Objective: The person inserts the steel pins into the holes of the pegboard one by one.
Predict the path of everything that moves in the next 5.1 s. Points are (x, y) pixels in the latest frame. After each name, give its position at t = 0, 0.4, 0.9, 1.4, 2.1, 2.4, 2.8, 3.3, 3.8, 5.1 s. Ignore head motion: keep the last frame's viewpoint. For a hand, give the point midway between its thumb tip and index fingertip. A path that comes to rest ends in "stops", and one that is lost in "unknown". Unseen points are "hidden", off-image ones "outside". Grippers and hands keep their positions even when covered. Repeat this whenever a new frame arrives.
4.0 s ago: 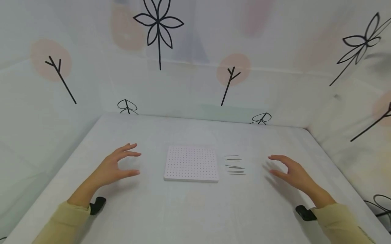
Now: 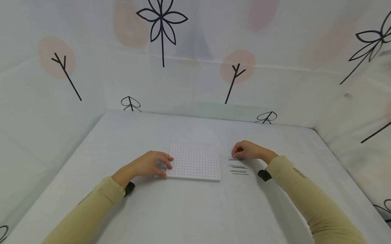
thin steel pin: hidden hidden (234, 150) (231, 153) (225, 159) (222, 160) (216, 161) (210, 162) (206, 162) (205, 161)
right hand: (239, 157) (239, 155) (241, 151) (239, 153) (233, 157) (230, 158) (225, 160) (219, 160) (214, 161) (213, 162)

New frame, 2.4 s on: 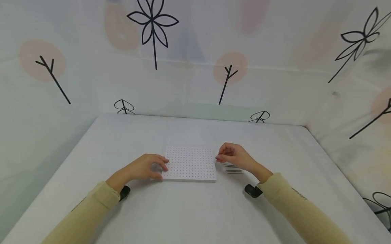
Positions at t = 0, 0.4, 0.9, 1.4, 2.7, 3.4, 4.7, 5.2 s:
thin steel pin: (216, 160) (211, 162) (205, 163) (201, 163) stops
right hand: (224, 158) (219, 160) (213, 161) (208, 161) (207, 163) (217, 163) (236, 164) (239, 160)

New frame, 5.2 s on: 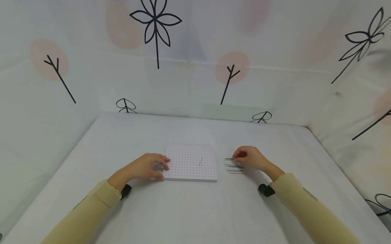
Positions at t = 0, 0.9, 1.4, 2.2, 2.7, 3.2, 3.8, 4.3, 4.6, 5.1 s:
thin steel pin: (232, 159) (232, 159) (232, 157) (228, 154) (223, 160) (216, 163) (207, 165) (203, 165) stops
right hand: (240, 160) (237, 159) (238, 157) (234, 155) (230, 159) (223, 161) (215, 164) (210, 165) (208, 166) (207, 167)

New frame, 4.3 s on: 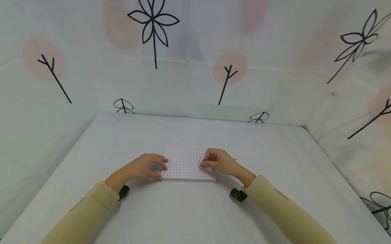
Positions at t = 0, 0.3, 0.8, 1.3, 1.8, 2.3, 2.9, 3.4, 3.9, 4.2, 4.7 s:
right hand: (208, 165) (207, 166) (205, 167) (206, 167) (210, 169) (216, 168) (226, 168) (232, 167) (236, 163) (237, 160) (235, 159)

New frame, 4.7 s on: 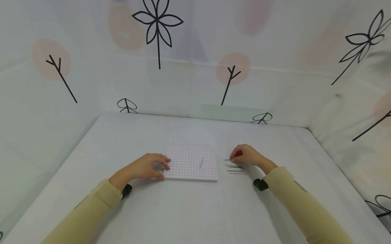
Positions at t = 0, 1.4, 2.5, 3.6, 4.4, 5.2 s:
thin steel pin: (232, 160) (230, 155) (221, 164) (209, 168) (203, 168) (202, 168)
right hand: (237, 160) (237, 157) (228, 163) (216, 167) (211, 168) (209, 167)

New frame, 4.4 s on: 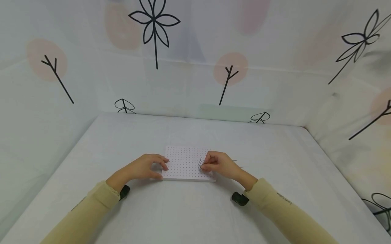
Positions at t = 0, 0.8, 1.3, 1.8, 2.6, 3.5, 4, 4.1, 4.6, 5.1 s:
right hand: (209, 168) (208, 167) (206, 169) (206, 171) (215, 168) (228, 167) (233, 165) (234, 164) stops

